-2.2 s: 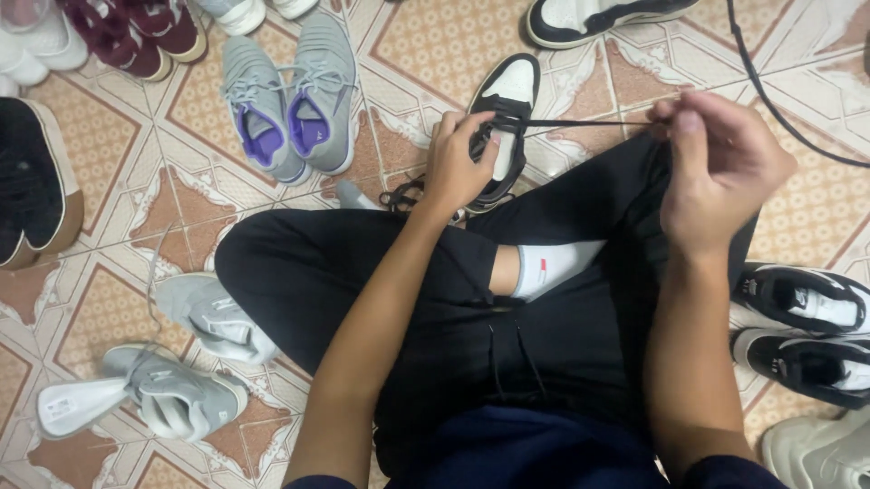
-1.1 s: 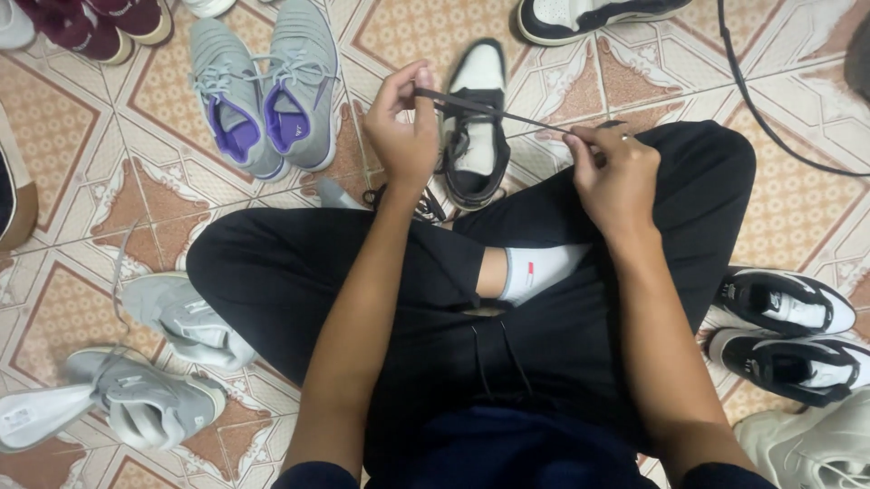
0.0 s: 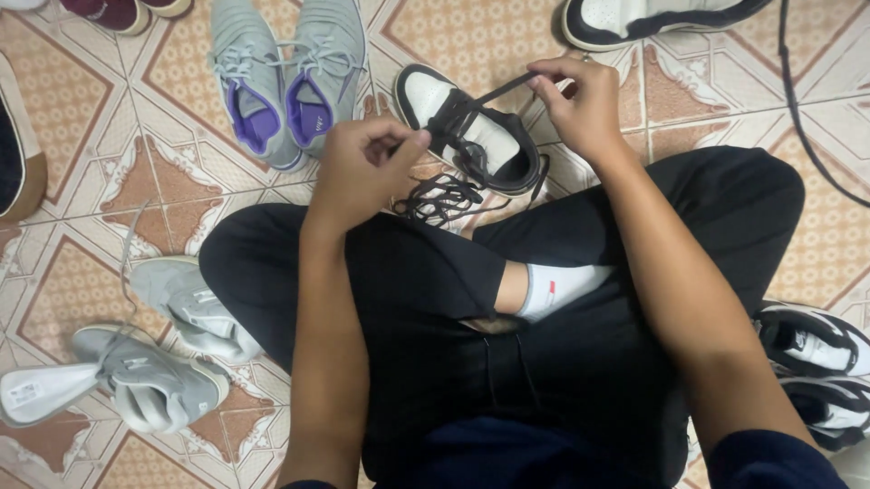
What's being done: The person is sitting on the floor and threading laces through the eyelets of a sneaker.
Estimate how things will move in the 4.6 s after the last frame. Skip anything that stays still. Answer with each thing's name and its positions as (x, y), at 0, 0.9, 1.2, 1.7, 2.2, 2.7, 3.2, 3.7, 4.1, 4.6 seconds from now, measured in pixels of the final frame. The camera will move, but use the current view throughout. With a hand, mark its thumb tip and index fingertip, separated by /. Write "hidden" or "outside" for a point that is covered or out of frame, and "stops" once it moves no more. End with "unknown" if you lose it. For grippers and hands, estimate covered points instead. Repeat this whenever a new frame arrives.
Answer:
black and white sneaker: (469, 130) (452, 114) (456, 121) (456, 124) (461, 129) (451, 122) (455, 126) (433, 106) (442, 107) (451, 117)
black shoelace: (478, 103) (464, 101) (464, 105) (461, 108) (465, 112) (452, 95) (451, 97) (435, 103) (443, 120) (458, 172)
left hand: (425, 141)/(424, 149) (452, 122)/(448, 128) (460, 119)/(457, 113) (465, 118)/(461, 116) (464, 119)/(459, 116) (464, 118)/(457, 118) (459, 117)/(457, 116) (461, 142)/(461, 146) (460, 172)/(460, 169) (423, 262)/(423, 262)
right hand: (533, 82)/(531, 65) (476, 85)/(480, 82) (474, 91)/(480, 90) (474, 93)/(484, 94) (478, 105)/(481, 103) (466, 100)/(470, 96) (465, 100)/(466, 93) (464, 88)/(463, 84) (473, 90)/(474, 86) (479, 87)/(484, 88)

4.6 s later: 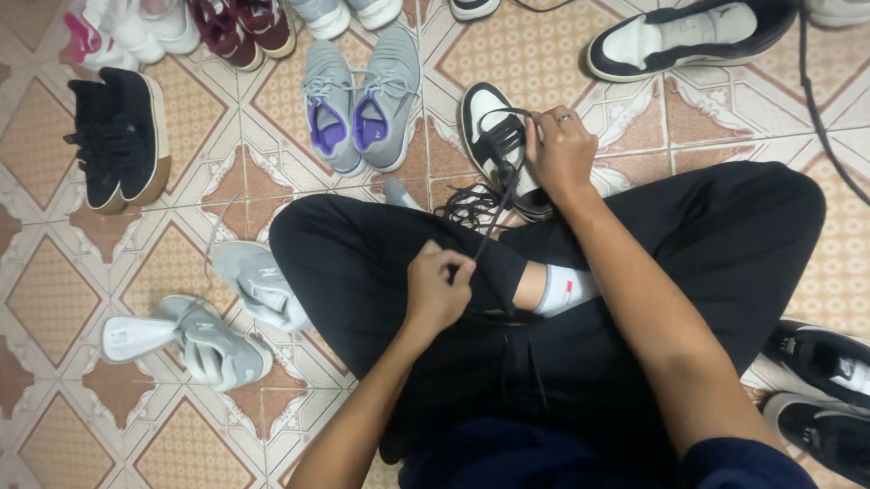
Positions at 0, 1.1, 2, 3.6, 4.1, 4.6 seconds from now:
black and white sneaker: (503, 147) (499, 150) (505, 139) (552, 129) stops
black shoelace: (506, 190) (465, 237) (468, 228) (640, 120) (627, 105) (594, 132)
left hand: (469, 269)/(469, 270) (400, 355)/(402, 361) (395, 349)/(397, 357) (522, 194)/(513, 190) (509, 134)/(504, 153) unknown
right hand: (529, 120)/(533, 120) (518, 144)/(521, 133) (535, 133)/(535, 126) outside/(864, 60) unknown

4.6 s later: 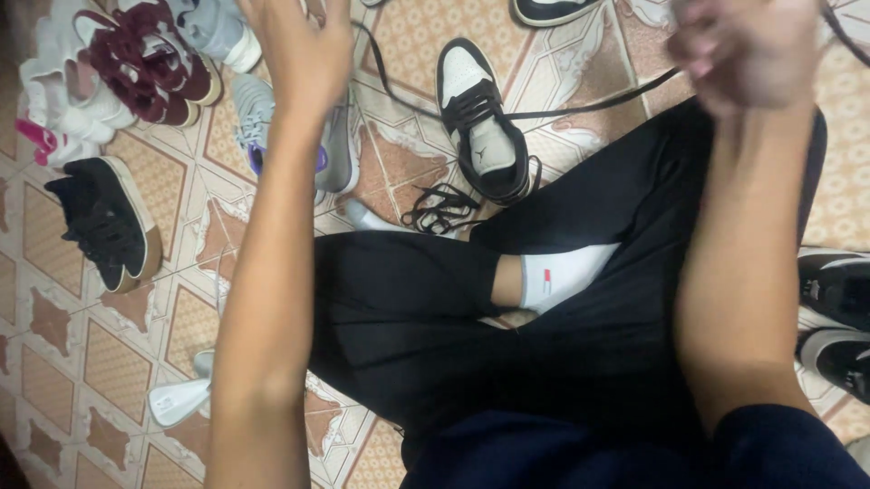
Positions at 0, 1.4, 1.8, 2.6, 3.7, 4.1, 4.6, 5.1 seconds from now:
black and white sneaker: (483, 121) (466, 133) (453, 133) (417, 130) (409, 116) (424, 119) (432, 113) (445, 111)
black shoelace: (530, 113) (461, 129) (453, 143) (477, 96) (480, 76) (489, 92) (428, 98) (435, 97)
right hand: (707, 12)/(721, 21) (481, 141)/(478, 130) (466, 145)/(457, 133) (543, 79)/(541, 67) (605, 23)/(596, 28) (580, 35)/(595, 34) (509, 130)/(500, 119) (464, 140)/(459, 126)

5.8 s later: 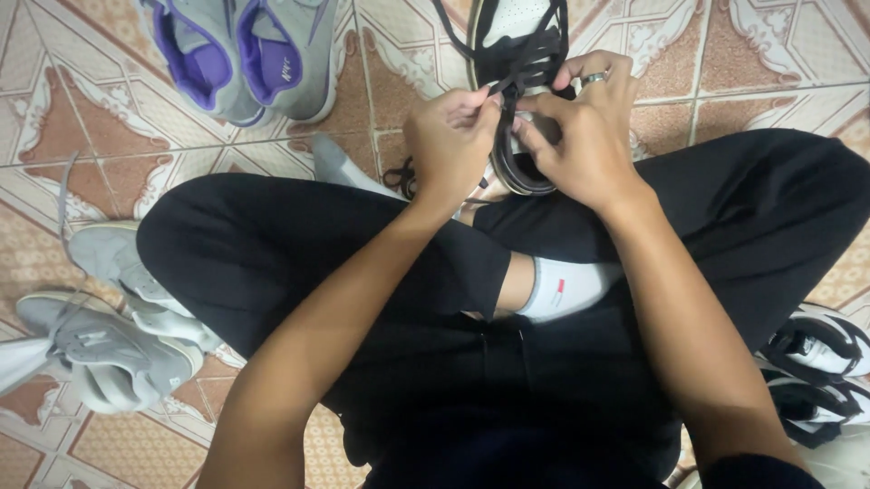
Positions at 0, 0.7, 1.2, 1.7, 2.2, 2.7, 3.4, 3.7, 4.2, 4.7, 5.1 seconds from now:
black and white sneaker: (523, 82) (524, 75) (519, 75) (523, 70) (525, 73) (538, 76) (545, 93) (551, 100) (551, 93) (552, 115) (561, 123)
black shoelace: (523, 65) (525, 65) (522, 65) (529, 61) (532, 67) (544, 68) (573, 182) (578, 199) (586, 205) (598, 271) (519, 158)
left hand: (493, 106)/(490, 100) (500, 110)/(496, 100) (504, 116)/(497, 106) (521, 133)/(509, 106) (523, 131)/(511, 104) (527, 131)/(519, 108) (523, 130)/(518, 105) (524, 138)/(522, 119) (525, 135)/(523, 114) (539, 153)/(553, 138) (480, 154)/(478, 130)
right hand: (520, 124)/(520, 105) (522, 124)/(526, 111) (527, 120)/(529, 111) (549, 126)/(544, 117) (527, 117)/(534, 109) (548, 125)/(549, 118) (660, 278)/(662, 282) (676, 323)/(674, 321) (687, 349)/(682, 347) (655, 386)/(635, 384) (555, 101)/(566, 92)

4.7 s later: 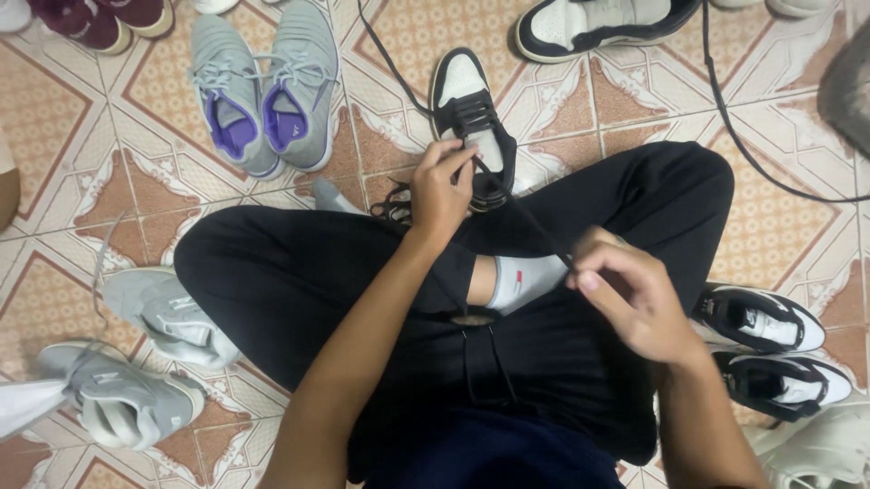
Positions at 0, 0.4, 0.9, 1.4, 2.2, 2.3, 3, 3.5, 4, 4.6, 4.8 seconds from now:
black and white sneaker: (472, 129) (473, 126) (479, 133) (481, 123) (470, 122) (467, 121) (474, 115) (469, 127) (469, 127) (474, 97) (470, 103)
black shoelace: (510, 197) (449, 149) (423, 144) (430, 87) (445, 123) (442, 122) (497, 102) (485, 103) (467, 104) (480, 108) (480, 106)
left hand: (473, 160)/(478, 145) (422, 149)/(419, 137) (283, 107)/(342, 89) outside (434, 122)/(435, 136) (440, 121)/(437, 141) (482, 118)/(488, 106) (442, 85)/(448, 106) (425, 90)/(424, 101) (488, 122)/(478, 116) (493, 132)/(485, 126)
right hand: (577, 275)/(570, 288) (465, 114)/(474, 110) (469, 126)/(467, 119) (541, 59)/(529, 81) (459, 137)/(464, 138) (457, 136)/(463, 138) (561, 71)/(545, 105) (548, 128)/(545, 107) (520, 125)/(521, 122) (504, 114)/(506, 99) (502, 115)/(506, 102)

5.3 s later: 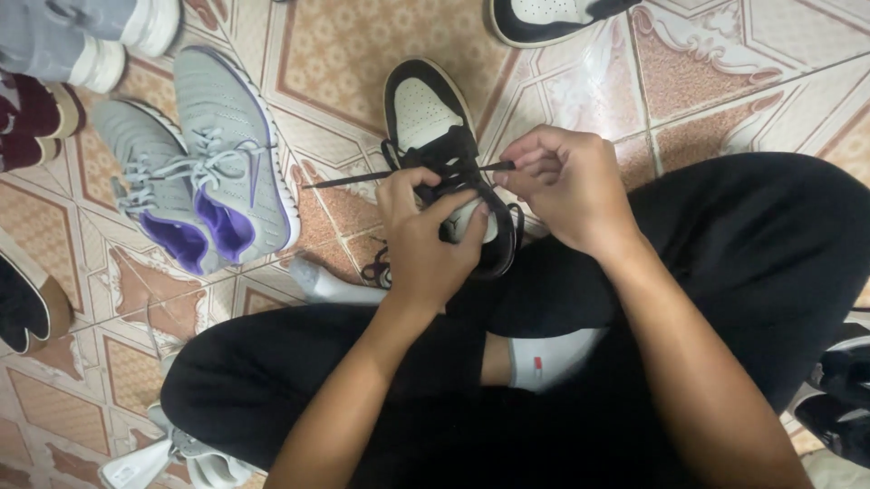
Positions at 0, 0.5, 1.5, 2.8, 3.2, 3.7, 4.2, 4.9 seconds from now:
black and white sneaker: (449, 163) (443, 167) (435, 180) (442, 187) (453, 194) (455, 205) (458, 206) (459, 235)
black shoelace: (465, 168) (458, 180) (451, 182) (462, 200) (468, 277) (466, 318) (449, 360) (439, 393)
left hand: (483, 205)/(474, 197) (479, 207)/(472, 200) (474, 215)/(470, 215) (462, 249)/(457, 250) (443, 376)/(443, 385) (436, 445)/(438, 451) (409, 477)/(413, 480) (396, 429)/(412, 411)
right hand: (502, 179)/(505, 157) (504, 189)/(500, 169) (481, 221)/(490, 183) (497, 202)/(492, 172) (504, 203)/(496, 170) (509, 209)/(504, 173) (510, 212)/(498, 184) (481, 263)/(469, 248)

